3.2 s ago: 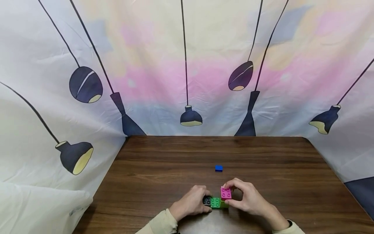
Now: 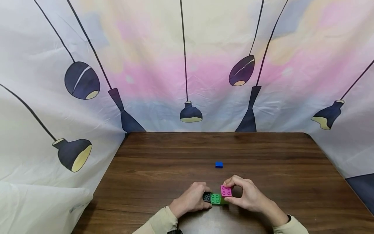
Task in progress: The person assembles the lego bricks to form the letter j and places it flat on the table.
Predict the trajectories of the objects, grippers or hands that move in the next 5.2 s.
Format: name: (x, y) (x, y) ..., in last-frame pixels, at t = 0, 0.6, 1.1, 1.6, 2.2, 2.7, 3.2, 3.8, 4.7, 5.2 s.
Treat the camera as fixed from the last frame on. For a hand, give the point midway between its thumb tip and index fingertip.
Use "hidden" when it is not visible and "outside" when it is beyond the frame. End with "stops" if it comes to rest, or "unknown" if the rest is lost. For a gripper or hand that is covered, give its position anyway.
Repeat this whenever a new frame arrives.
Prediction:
right hand: (221, 196) (221, 195) (222, 195) (225, 193) (232, 186) (236, 183) (241, 183) (243, 183) (243, 186) (242, 189)

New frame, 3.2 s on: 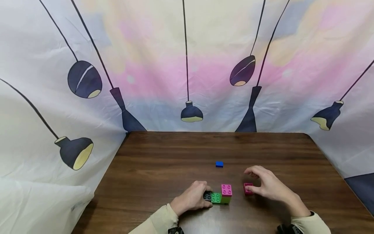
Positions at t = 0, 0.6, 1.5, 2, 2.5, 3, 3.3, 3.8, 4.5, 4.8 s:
pink square lego brick: (248, 189) (248, 189) (248, 189) (249, 189) (249, 189) (249, 189) (249, 189) (246, 186) (243, 181) (238, 182)
right hand: (241, 182) (243, 182) (243, 185) (242, 188) (242, 191) (241, 191) (240, 191) (237, 187) (235, 182) (230, 183)

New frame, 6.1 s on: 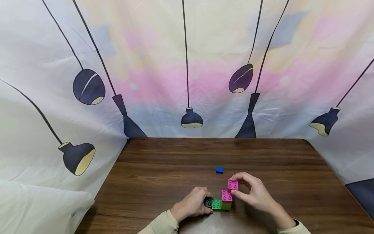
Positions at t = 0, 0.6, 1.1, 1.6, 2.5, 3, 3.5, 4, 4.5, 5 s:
pink square lego brick: (233, 185) (231, 186) (230, 188) (229, 191) (228, 193) stops
right hand: (227, 187) (225, 189) (225, 192) (224, 194) (223, 196) stops

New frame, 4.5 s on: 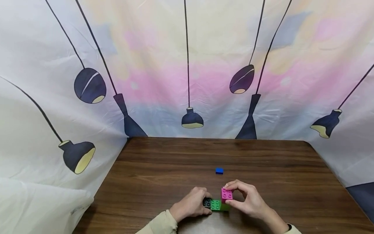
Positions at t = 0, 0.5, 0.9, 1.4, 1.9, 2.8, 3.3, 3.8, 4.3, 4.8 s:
pink square lego brick: (227, 194) (226, 194) (227, 194) (227, 194) (227, 194) (225, 189) (225, 186) (224, 182) stops
right hand: (222, 198) (222, 198) (223, 198) (223, 198) (223, 198) (220, 192) (220, 187) (219, 183) stops

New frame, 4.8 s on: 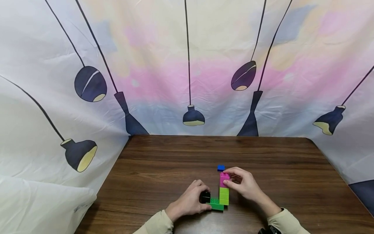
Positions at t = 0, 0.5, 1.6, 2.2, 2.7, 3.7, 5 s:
left hand: (207, 202) (207, 203) (206, 208) stops
right hand: (220, 179) (219, 179) (218, 181) (218, 184) (218, 185) (219, 178) (217, 166)

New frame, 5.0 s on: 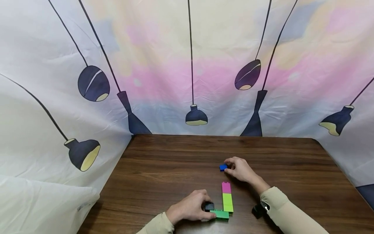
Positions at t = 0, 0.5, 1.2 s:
right hand: (220, 167) (220, 169) (222, 174)

